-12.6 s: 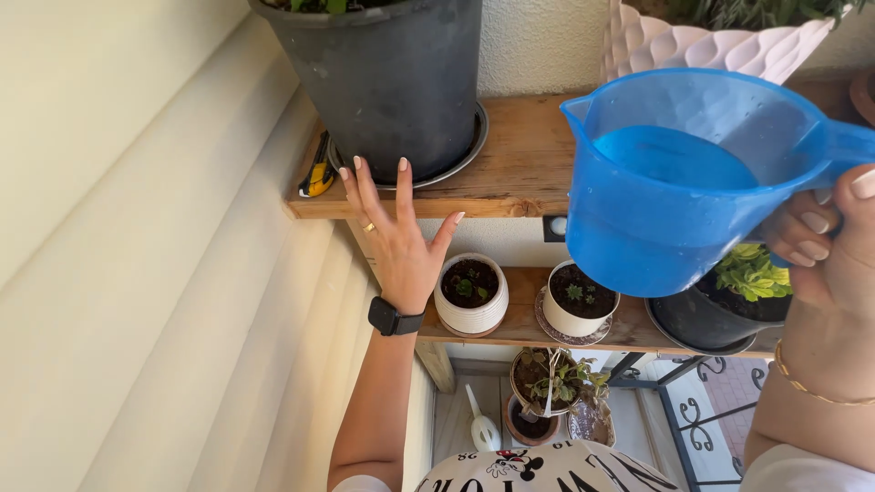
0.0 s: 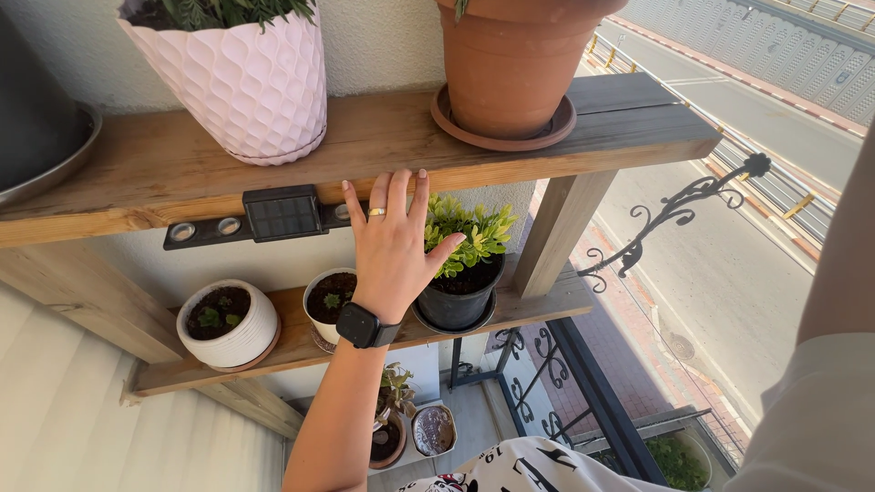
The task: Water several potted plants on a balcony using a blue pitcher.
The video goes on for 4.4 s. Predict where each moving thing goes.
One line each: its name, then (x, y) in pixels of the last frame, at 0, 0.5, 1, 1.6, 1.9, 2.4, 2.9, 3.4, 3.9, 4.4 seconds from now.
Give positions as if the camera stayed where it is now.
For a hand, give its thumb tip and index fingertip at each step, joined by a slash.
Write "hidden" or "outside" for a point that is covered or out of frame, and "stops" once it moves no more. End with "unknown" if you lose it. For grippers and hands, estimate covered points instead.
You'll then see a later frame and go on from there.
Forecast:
blue plastic pitcher: hidden hidden (606, 291) (425, 408) (400, 439) outside outside outside stops
leafy plant in pot with white hanger: (387, 394) (387, 394) (387, 394) (387, 394) (387, 394) (387, 394) (360, 390) (361, 400) (371, 418) (382, 407)
left hand: (458, 236)/(418, 173) (392, 252)/(378, 223) (304, 345)/(299, 332) (251, 441)/(248, 429) outside/(237, 484) outside/(321, 491) (358, 377)/(346, 363) (351, 371)/(355, 379) (347, 370)/(360, 388) (344, 365)/(367, 375)

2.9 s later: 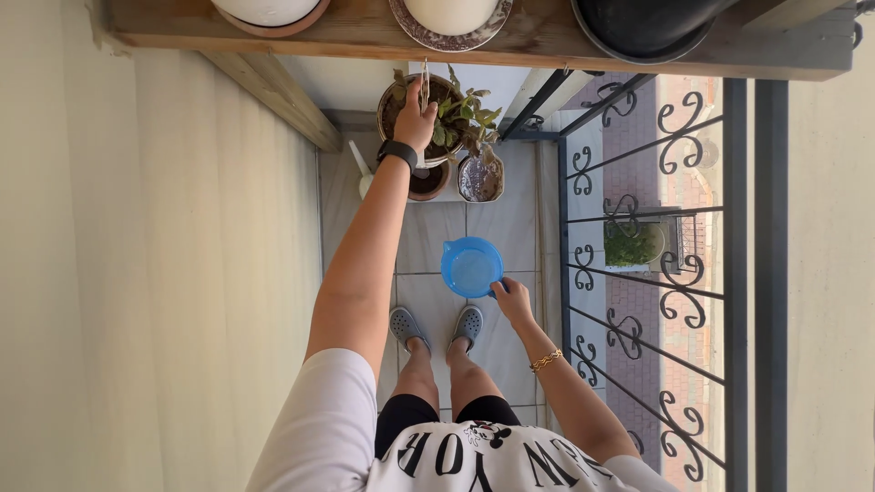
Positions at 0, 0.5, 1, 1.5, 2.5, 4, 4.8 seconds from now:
blue plastic pitcher: (472, 267) (493, 284) (491, 286) (496, 286) (494, 280) (433, 262) (433, 262)
leafy plant in pot with white hanger: (427, 120) (428, 132) (443, 156) (461, 148) (434, 168) (372, 244) (371, 244)
terracotta pot with soil and scoop: (428, 180) (428, 180) (428, 180) (428, 180) (428, 180) (428, 180) (448, 174)
left hand: (433, 103)/(418, 79) (427, 92)/(429, 104) (428, 89)/(441, 118) (429, 81)/(457, 102) (393, 141)/(398, 142) (341, 233)/(347, 234) (339, 235)/(343, 235)
right hand: (493, 283)/(493, 288) (512, 300)/(512, 305) (510, 301)/(513, 308) (515, 301)/(518, 307) (517, 291)/(522, 298) (440, 203)/(449, 201) (478, 185)/(474, 179)

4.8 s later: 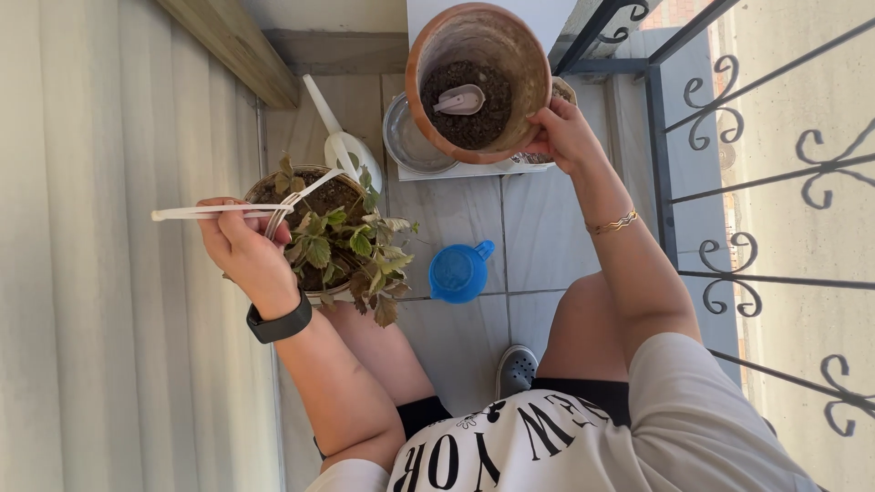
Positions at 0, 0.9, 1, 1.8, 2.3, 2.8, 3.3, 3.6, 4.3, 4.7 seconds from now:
leafy plant in pot with white hanger: (319, 232) (315, 217) (313, 216) (415, 172) (434, 130) (419, 107) stops
terracotta pot with soil and scoop: (477, 83) (545, 223) (544, 225) (541, 229) (531, 230) (526, 225) (528, 227) (528, 225) (532, 218) (532, 215)
left hand: (226, 207)/(238, 206) (231, 194)/(241, 193) (230, 193)/(241, 192) (369, 114)/(375, 130) (404, 69)/(403, 81) (391, 44)/(392, 55) (385, 49)/(387, 59) (399, 43)/(395, 41) (411, 22)/(417, 19) (418, 25)/(422, 19)
right hand: (532, 115)/(523, 106) (583, 210)/(577, 205) (583, 213)/(577, 209) (570, 211)/(577, 192) (561, 224)/(570, 213) (557, 220)/(565, 216) (562, 217)/(568, 212) (564, 215)/(566, 208) (562, 209)/(566, 202) (558, 205)/(565, 196)

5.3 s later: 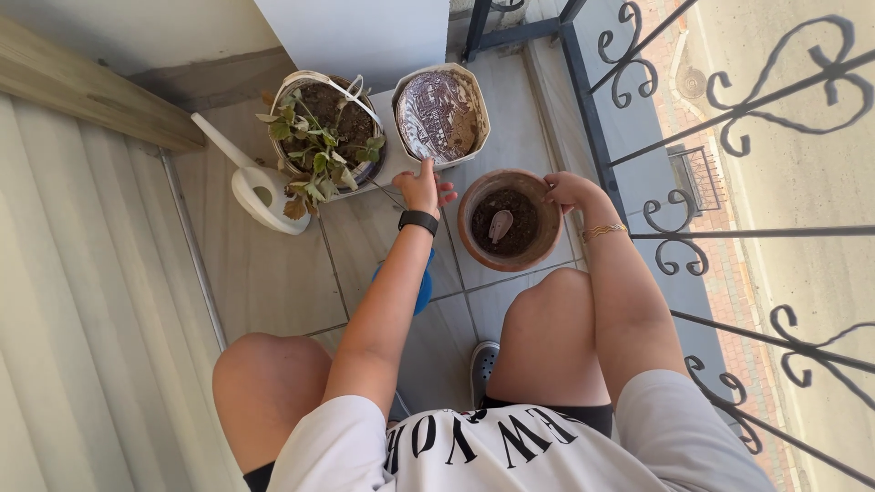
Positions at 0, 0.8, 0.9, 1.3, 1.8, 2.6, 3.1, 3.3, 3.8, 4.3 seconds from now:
blue plastic pitcher: (417, 287) (417, 287) (417, 287) (417, 287) (417, 287) (387, 283) (254, 211) (277, 155) (312, 121) hidden
terracotta pot with soil and scoop: (509, 220) (476, 134) (452, 128) (439, 130) (416, 126) stops
white container with patterned plate: (440, 115) (408, 39) (415, 39) (445, 67) (440, 92) (409, 101) stops
left hand: (430, 157)/(417, 165) (386, 95)/(401, 107) (390, 96)/(404, 106) (419, 122)/(428, 129) (438, 129)/(443, 138) (311, 176)/(298, 169) (289, 172)/(299, 167) (294, 174)/(304, 170) (294, 176)/(306, 177) (406, 210)/(402, 204)
right hand: (545, 199)/(539, 187) (513, 135)/(517, 135) (487, 132)/(488, 132) (474, 120)/(472, 122) (479, 223)/(478, 212) (437, 254)/(441, 246) (438, 187)/(474, 177) (412, 124)/(458, 117) (369, 123)/(396, 108) unknown

